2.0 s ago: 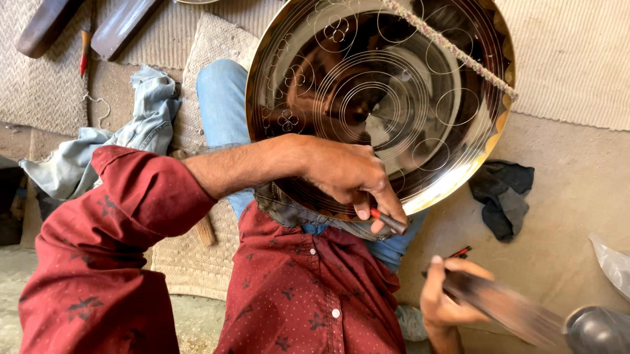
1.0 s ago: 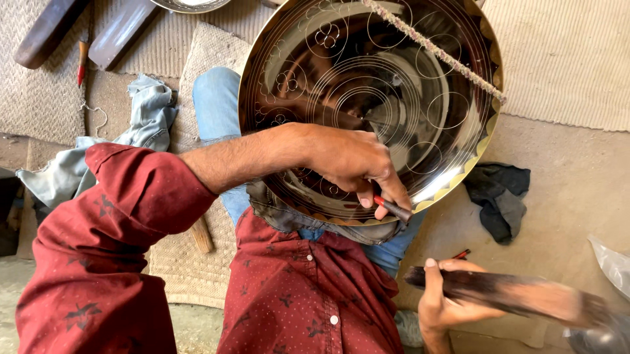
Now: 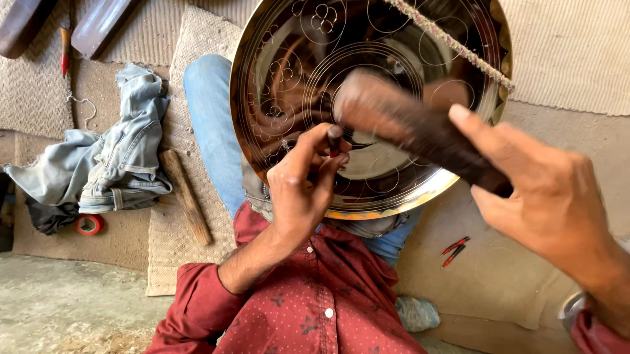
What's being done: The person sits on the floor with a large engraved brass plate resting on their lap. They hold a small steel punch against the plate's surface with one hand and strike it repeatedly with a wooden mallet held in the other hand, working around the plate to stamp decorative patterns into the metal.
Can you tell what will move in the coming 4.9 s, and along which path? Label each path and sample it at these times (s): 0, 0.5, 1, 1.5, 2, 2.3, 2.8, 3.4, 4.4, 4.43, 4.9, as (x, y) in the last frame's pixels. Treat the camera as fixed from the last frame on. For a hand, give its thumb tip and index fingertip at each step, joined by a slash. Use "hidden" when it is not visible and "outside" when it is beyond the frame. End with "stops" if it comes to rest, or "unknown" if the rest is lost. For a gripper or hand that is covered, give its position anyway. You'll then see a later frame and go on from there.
dark wooden mallet: (423, 133) (422, 110) (435, 117) (458, 178) (457, 191) (433, 150) (440, 153) (445, 237) (438, 239) (438, 241) (443, 235)
small steel punch with red band: (335, 141) (324, 142) (342, 141) (387, 168) (354, 146) (344, 144) (364, 153) (393, 205) (395, 182) (389, 179) (384, 194)
left hand: (339, 154)/(333, 127) (341, 153)/(321, 132) (348, 158)/(338, 133) (368, 178)/(403, 153) (358, 161)/(369, 135) (348, 162)/(339, 131) (360, 166)/(370, 134) (370, 204)/(412, 201) (371, 195)/(411, 181) (370, 193)/(410, 174) (361, 198)/(407, 188)
right hand: (478, 178)/(466, 110) (495, 171)/(456, 94) (500, 190)/(456, 116) (456, 219)/(490, 173) (440, 227)/(477, 187) (472, 187)/(492, 148) (477, 204)/(474, 132) (429, 253)/(481, 234) (407, 254)/(452, 239) (408, 254)/(454, 238) (423, 248)/(474, 241)

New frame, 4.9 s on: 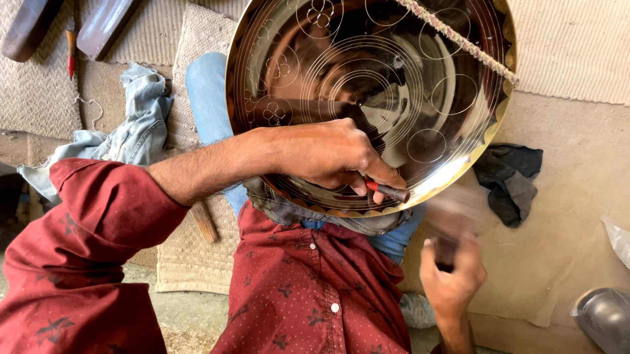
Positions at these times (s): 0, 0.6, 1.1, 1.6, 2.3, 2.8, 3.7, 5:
dark wooden mallet: (450, 231) (443, 155) (395, 133) (453, 64) (481, 160) (461, 146) (416, 232) (395, 142)
small steel punch with red band: (387, 191) (362, 147) (316, 153) (315, 157) (337, 148) (338, 147) (373, 201) (310, 151)
left hand: (364, 195)/(411, 184) (344, 160)/(366, 135) (332, 158)/(314, 139) (334, 164)/(312, 150) (337, 165)/(338, 123) (333, 167)/(339, 126) (352, 207)/(396, 195) (320, 163)/(305, 132)
right hand: (429, 244)/(482, 237) (469, 202)/(487, 148) (471, 167)/(420, 95) (476, 148)/(485, 42) (445, 222)/(485, 162) (461, 210)/(480, 165) (407, 266)/(444, 237) (469, 179)/(424, 111)

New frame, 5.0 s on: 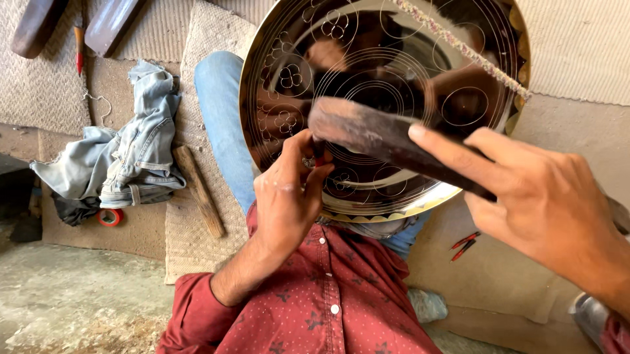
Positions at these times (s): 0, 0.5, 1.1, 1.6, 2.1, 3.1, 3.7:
dark wooden mallet: (404, 146) (420, 165) (456, 180) (419, 216) (441, 182) (472, 89) (442, 182)
small steel punch with red band: (318, 152) (343, 154) (358, 158) (372, 188) (346, 153) (328, 152) (369, 169)
left hand: (328, 164)/(314, 134) (341, 172)/(343, 137) (346, 179)/(366, 141) (350, 197)/(388, 178) (341, 170)/(346, 137) (339, 170)/(325, 139) (357, 183)/(379, 152)
right hand: (476, 184)/(434, 117) (468, 214)/(452, 155) (451, 230)/(495, 177) (420, 259)/(458, 212) (453, 229)/(484, 182) (501, 168)/(527, 83) (455, 237)/(481, 170)

